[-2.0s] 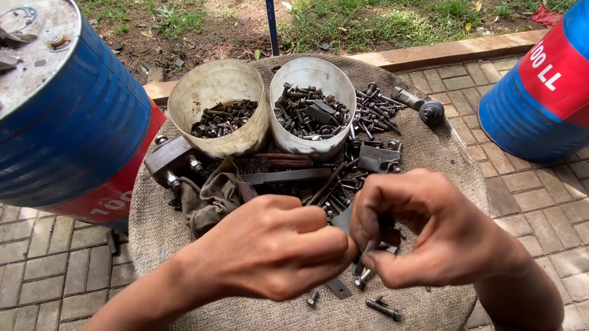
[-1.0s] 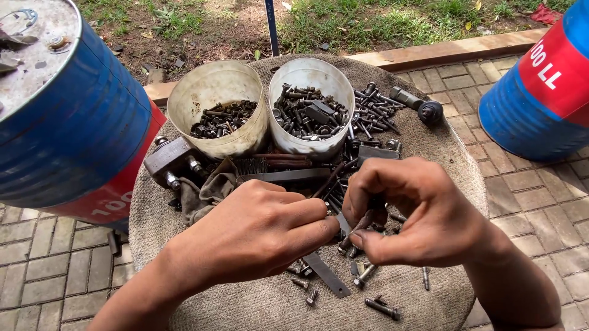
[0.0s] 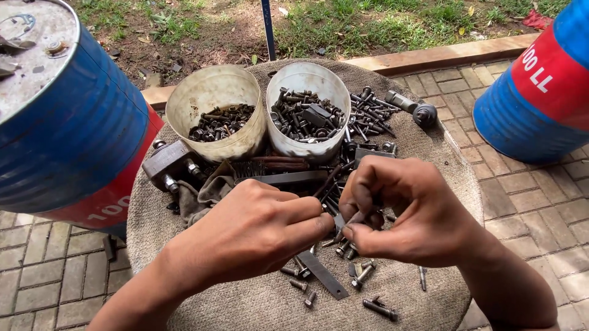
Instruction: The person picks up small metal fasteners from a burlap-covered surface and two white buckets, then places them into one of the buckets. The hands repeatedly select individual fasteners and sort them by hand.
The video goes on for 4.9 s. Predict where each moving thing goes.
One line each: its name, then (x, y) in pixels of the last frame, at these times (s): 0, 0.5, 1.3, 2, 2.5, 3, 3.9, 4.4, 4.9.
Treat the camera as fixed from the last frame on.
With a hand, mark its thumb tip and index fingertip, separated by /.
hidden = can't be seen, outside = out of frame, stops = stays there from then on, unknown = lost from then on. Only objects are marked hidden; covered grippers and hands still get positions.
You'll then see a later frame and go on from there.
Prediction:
reddish-brown thin rod tool: (354, 221) (365, 219) hidden hidden hidden (369, 151) (353, 170) stops
left hand: (325, 224)/(304, 233) (321, 219)/(305, 231) (324, 235)/(333, 233) (329, 242)/(334, 231) (327, 231)/(329, 224) (333, 239)/(323, 236) (325, 234)/(324, 234) stops
right hand: (345, 230)/(371, 216) (351, 234)/(388, 214) (360, 234)/(347, 226) (358, 230)/(354, 220) (349, 228)/(340, 221) (355, 228)/(344, 221) (358, 228)/(344, 221) (356, 233)/(343, 225) (352, 235)/(346, 221)

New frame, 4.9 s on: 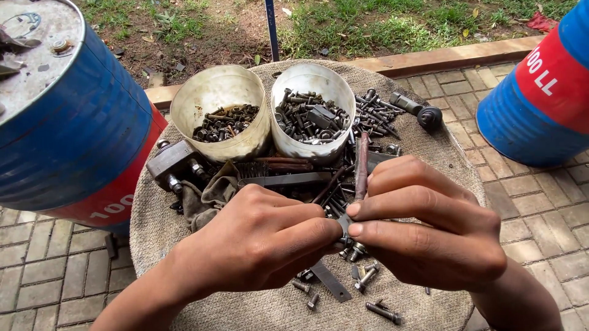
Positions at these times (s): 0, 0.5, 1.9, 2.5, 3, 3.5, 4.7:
reddish-brown thin rod tool: (362, 169) (342, 188) (337, 229) (354, 183) (356, 173) hidden (377, 259)
steel hex bolt: hidden hidden hidden (336, 227) (340, 232) (338, 218) (332, 193)
left hand: (330, 239)/(331, 236) (330, 232)/(311, 236) (326, 247)/(322, 246) (328, 232)/(315, 233) (333, 236)/(314, 235) (330, 225)/(335, 215) (326, 201)/(314, 209)
right hand: (358, 238)/(351, 224) (364, 236)/(365, 221) (353, 247)/(347, 243) (362, 244)/(349, 226) (351, 229)/(366, 227) (353, 230)/(360, 216) (343, 201)/(345, 196)

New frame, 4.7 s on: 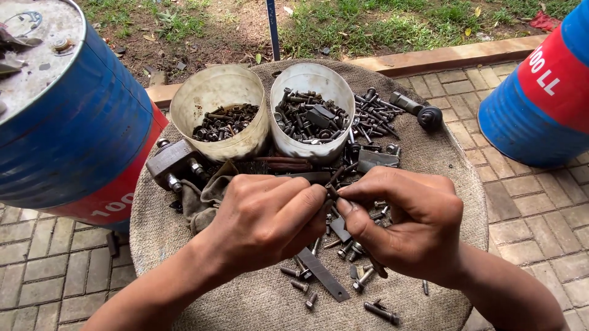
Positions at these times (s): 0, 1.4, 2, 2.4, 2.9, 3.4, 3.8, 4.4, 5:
reddish-brown thin rod tool: (373, 259) hidden hidden hidden hidden hidden (330, 225) stops
steel hex bolt: (329, 193) (315, 196) (319, 192) (330, 197) (333, 202) (310, 172) (323, 166) (357, 122) hidden
left hand: (323, 201)/(311, 209) (312, 200)/(307, 198) (312, 198)/(310, 199) (323, 205)/(337, 192) (326, 210)/(334, 197) (306, 178)/(308, 167) (320, 177)/(315, 169) (304, 192)/(295, 187) (274, 187)/(278, 169)
right hand: (340, 201)/(342, 196) (345, 196)/(343, 191) (337, 177)/(334, 160) (356, 199)/(353, 187) (352, 201)/(354, 198) (325, 203)/(323, 199) (318, 178)/(317, 169) (351, 130)/(356, 116) (312, 242)/(307, 225)

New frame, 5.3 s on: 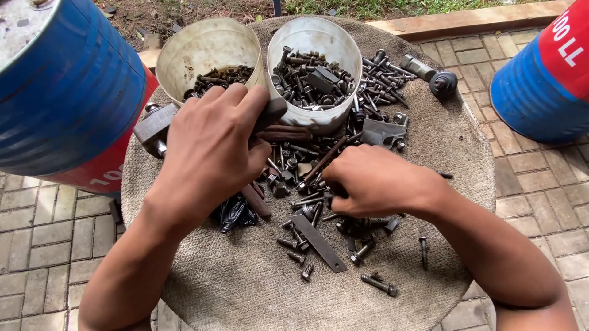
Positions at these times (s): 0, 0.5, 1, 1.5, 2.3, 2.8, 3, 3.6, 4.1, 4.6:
wire brush with dark flat handle: (269, 112) (245, 231) (257, 226) stops
bundle of brown sticks: (283, 133) (283, 133) (289, 134) (290, 137) (295, 139) (301, 142) (301, 142) (301, 142) (301, 142) hidden
steel flange-head bolt: hidden hidden hidden hidden (312, 176) (334, 227) (334, 229) (331, 137) (328, 142) (325, 147)
left hand: (265, 141)/(259, 112) (253, 226)/(262, 228) (253, 126)/(266, 130) (276, 152)/(259, 146) (302, 181)/(311, 174) (332, 228)/(345, 227) (330, 227)/(346, 231) (321, 145)/(320, 142) (283, 174)/(277, 175) (319, 157)/(313, 151)
right hand: (337, 198)/(350, 200) (314, 161)/(313, 152) (317, 157)/(328, 158) (317, 155)/(333, 141) (306, 157)/(320, 151) (305, 160)/(323, 153) (304, 164)/(322, 155) (324, 154)/(323, 135) (343, 149)/(328, 145) (323, 168)/(328, 149)

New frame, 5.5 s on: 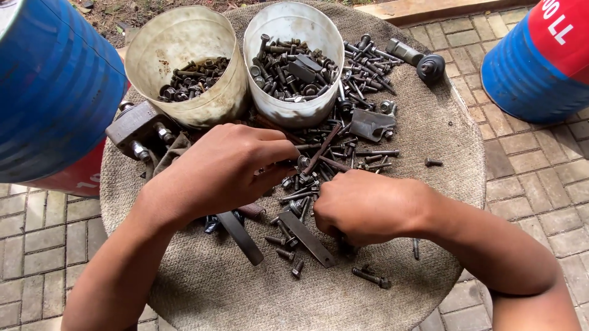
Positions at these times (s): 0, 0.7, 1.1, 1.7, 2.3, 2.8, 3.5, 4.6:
steel flange-head bolt: (302, 162) (288, 127) (288, 136) (301, 150) (311, 156) (316, 153) (314, 154) (312, 159)
small dark abrasive piece: hidden (305, 151) (309, 152) (324, 154) (324, 149) (329, 152) (328, 146) (323, 163)
left hand: (296, 172)/(280, 169) (294, 141)/(304, 142) (298, 149)/(297, 150) (305, 160)/(310, 138) (306, 161)/(313, 143) (306, 159)/(315, 146) (314, 160)/(310, 151) (315, 159)/(300, 160)
right hand: (346, 216)/(345, 232) (302, 166)/(310, 148) (311, 167)/(316, 155) (326, 174)/(334, 160) (321, 163)/(327, 152) (323, 161)/(336, 155) (323, 155)/(343, 145) (317, 171)/(344, 161)

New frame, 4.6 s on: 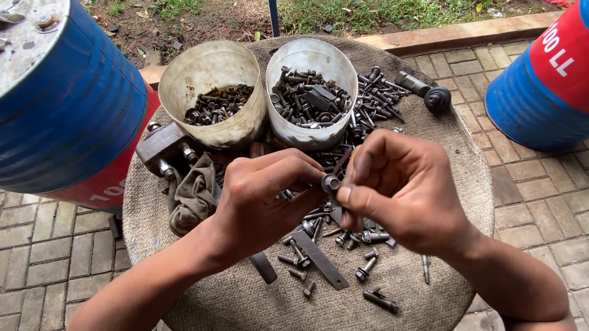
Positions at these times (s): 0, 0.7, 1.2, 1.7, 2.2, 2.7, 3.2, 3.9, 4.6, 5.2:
steel flange-head bolt: (330, 183) (336, 184) (339, 185) (340, 188) (339, 182) (339, 177) (339, 173) (339, 178) (342, 190) (345, 201)
small dark abrasive piece: (341, 187) (348, 184) (352, 179) (354, 182) (353, 182) (354, 171) (350, 178) (351, 181) (355, 187) (358, 197)
left hand: (333, 183)/(320, 184) (336, 189)/(329, 182) (337, 194)/(334, 183) (335, 194)/(337, 181) (334, 189)/(340, 179) (333, 185)/(336, 176) (330, 181)/(334, 170) (333, 188)/(339, 178) (337, 197)/(344, 203) (339, 210)/(350, 205)
right hand: (334, 194)/(360, 186) (339, 194)/(367, 186) (347, 186)/(378, 178) (349, 188)/(382, 183) (344, 188)/(376, 184) (351, 175)/(382, 167) (345, 180)/(369, 175) (346, 184)/(372, 177) (348, 196)/(375, 185) (351, 206)/(379, 196)

